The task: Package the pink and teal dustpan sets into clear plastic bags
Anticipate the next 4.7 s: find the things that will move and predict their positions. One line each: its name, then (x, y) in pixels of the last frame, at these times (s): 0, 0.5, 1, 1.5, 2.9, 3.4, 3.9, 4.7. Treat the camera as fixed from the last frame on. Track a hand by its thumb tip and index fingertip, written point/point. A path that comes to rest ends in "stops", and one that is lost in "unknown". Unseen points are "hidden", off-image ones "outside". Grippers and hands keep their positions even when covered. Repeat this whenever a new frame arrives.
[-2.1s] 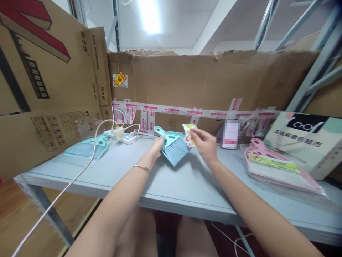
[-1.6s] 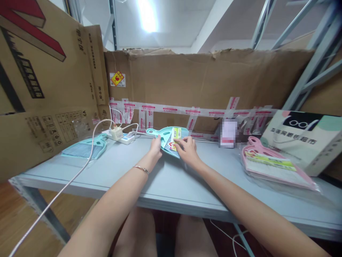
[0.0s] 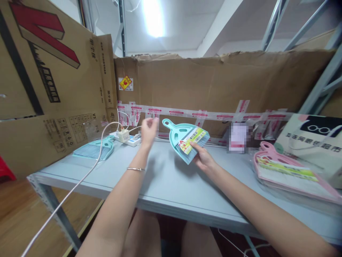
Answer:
teal dustpan: (185, 138) (182, 139) (185, 138) (198, 132) (192, 140) (184, 144) (184, 144) (181, 146)
teal hand brush: (185, 139) (182, 139) (185, 138) (197, 132) (192, 141) (184, 144) (184, 144) (181, 145)
yellow-green label card: (192, 140) (190, 140) (192, 139) (205, 133) (198, 142) (193, 144) (192, 144) (190, 144)
clear plastic bag: (93, 131) (96, 127) (115, 98) (160, 125) (178, 156) (152, 128) (155, 126) (165, 143)
left hand: (154, 119)/(151, 119) (98, 127)/(92, 124) (113, 107)/(112, 97) (145, 123)/(144, 117) (179, 147)/(177, 147) (149, 129)/(155, 127) (149, 127)/(157, 125) (170, 140)/(169, 140)
right hand: (189, 143)/(188, 140) (187, 142)/(186, 140) (190, 141)/(190, 139) (202, 136)/(202, 133) (195, 144)/(196, 142) (191, 146)/(191, 144) (190, 147)/(187, 144) (187, 148)/(184, 144)

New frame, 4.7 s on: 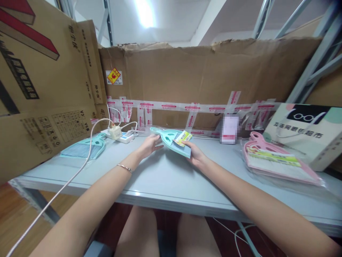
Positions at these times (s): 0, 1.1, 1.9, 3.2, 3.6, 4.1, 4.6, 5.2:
teal dustpan: (174, 141) (173, 151) (171, 145) (172, 143) (170, 141) (166, 137) (167, 141) (169, 143)
teal hand brush: (174, 140) (173, 149) (171, 144) (172, 142) (170, 140) (166, 136) (167, 140) (169, 143)
yellow-green label card: (183, 138) (173, 156) (171, 146) (172, 143) (170, 138) (166, 135) (167, 138) (169, 141)
clear plastic bag: (158, 138) (169, 134) (172, 137) (171, 141) (170, 138) (166, 136) (167, 141) (169, 143)
left hand: (163, 135)/(162, 135) (166, 152)/(168, 142) (163, 142)/(162, 142) (163, 138)/(162, 140) (157, 137)/(156, 139) (153, 135)/(153, 136) (156, 136)/(153, 141) (158, 146)/(152, 150)

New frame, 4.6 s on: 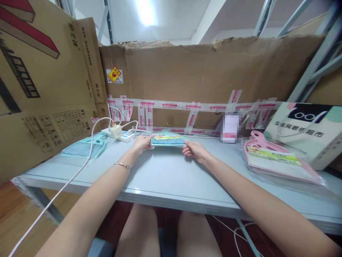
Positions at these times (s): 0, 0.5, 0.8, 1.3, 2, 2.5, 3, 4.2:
teal dustpan: (168, 140) (170, 142) (169, 144) (171, 143) (169, 144) (170, 139) (170, 143) (171, 146)
teal hand brush: (168, 139) (170, 142) (169, 143) (171, 143) (169, 144) (170, 139) (170, 142) (171, 145)
yellow-green label card: (168, 137) (170, 140) (170, 142) (171, 141) (169, 142) (171, 141) (170, 143) (173, 144)
clear plastic bag: (168, 140) (170, 142) (170, 144) (171, 143) (170, 144) (171, 142) (171, 145) (172, 146)
left hand: (157, 135)/(154, 140) (159, 145)/(152, 149) (158, 151)/(156, 142) (159, 147)/(157, 149) (157, 145)/(153, 142) (158, 145)/(154, 140) (159, 148)/(155, 142) (165, 143)/(160, 145)
right hand: (183, 141)/(184, 148) (182, 146)/(188, 154) (186, 149)/(188, 154) (183, 148)/(187, 141) (180, 147)/(183, 142) (184, 152)/(183, 143) (185, 153)/(183, 145) (179, 161)/(180, 159)

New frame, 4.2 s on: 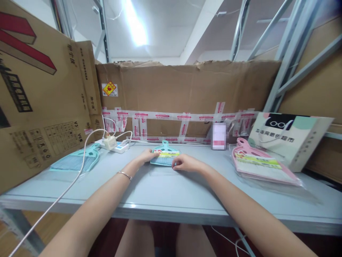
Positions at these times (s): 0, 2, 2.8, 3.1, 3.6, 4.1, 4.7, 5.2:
teal dustpan: (166, 156) (169, 147) (170, 152) (172, 154) (163, 163) (140, 135) (139, 155) (142, 156)
teal hand brush: (166, 155) (169, 147) (170, 153) (175, 156) (169, 160) (167, 148) (166, 157) (169, 157)
yellow-green label card: (167, 153) (171, 147) (187, 151) (195, 153) (195, 153) hidden hidden (199, 155)
clear plastic bag: (166, 156) (90, 141) stops
left hand: (160, 153)/(155, 155) (159, 139)/(157, 139) (166, 149)/(164, 148) (172, 153)/(172, 141) (168, 145)/(167, 143) (140, 135)/(132, 131) (134, 163)/(137, 168) (135, 167)/(143, 169)
right hand: (174, 170)/(174, 169) (176, 149)/(176, 146) (174, 147)/(177, 141) (170, 146)/(173, 147) (162, 154)/(167, 154) (172, 151)/(165, 152) (182, 156)/(172, 150) (192, 155)/(191, 155)

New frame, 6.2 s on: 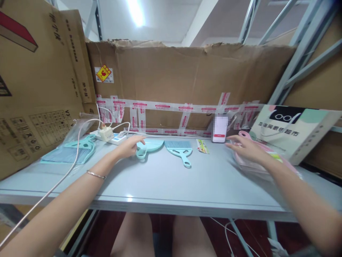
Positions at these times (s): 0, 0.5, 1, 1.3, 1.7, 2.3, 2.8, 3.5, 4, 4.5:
pink dustpan: (261, 156) (255, 154) (192, 143) (165, 132) (161, 127) (158, 135) (168, 133) (166, 133) (152, 134) (168, 142)
pink hand brush: (260, 156) (254, 153) (191, 142) (164, 132) (160, 129) (159, 136) (167, 133) (165, 133) (152, 134) (166, 144)
yellow-green label card: (274, 156) (252, 152) (197, 146) (171, 138) (169, 139) (173, 148) (183, 138) (181, 138) (200, 136) (202, 147)
clear plastic bag: (262, 163) (259, 162) (196, 151) (167, 138) (163, 128) (148, 122) (123, 125) (70, 132) stops
left hand: (135, 146)/(144, 146) (140, 143)/(146, 143) (174, 131)/(177, 135) (158, 125)/(157, 124) (137, 121)/(148, 120) (128, 121)/(136, 120) unknown
right hand: (224, 144)/(224, 141) (250, 148)/(251, 151) (196, 134)/(190, 135) (177, 129)/(177, 130) (170, 138)/(169, 138) (166, 144)/(169, 141) (173, 141)/(176, 136) (172, 140)/(175, 135) (193, 138)/(199, 135) (163, 139)/(164, 134)

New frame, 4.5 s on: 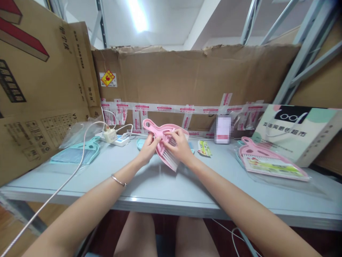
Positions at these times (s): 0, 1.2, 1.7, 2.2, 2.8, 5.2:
pink dustpan: (169, 143) (153, 139) (154, 143) stops
pink hand brush: (167, 145) hidden (179, 148) stops
bagged pink dustpan and brush set: (268, 160) (268, 160) (268, 160) (265, 159) (237, 136) (166, 128)
left hand: (161, 137)/(161, 132) (152, 139)/(151, 138) (148, 147)/(154, 142) (148, 138)/(153, 137) (153, 136)/(159, 135) (148, 122)/(155, 131)

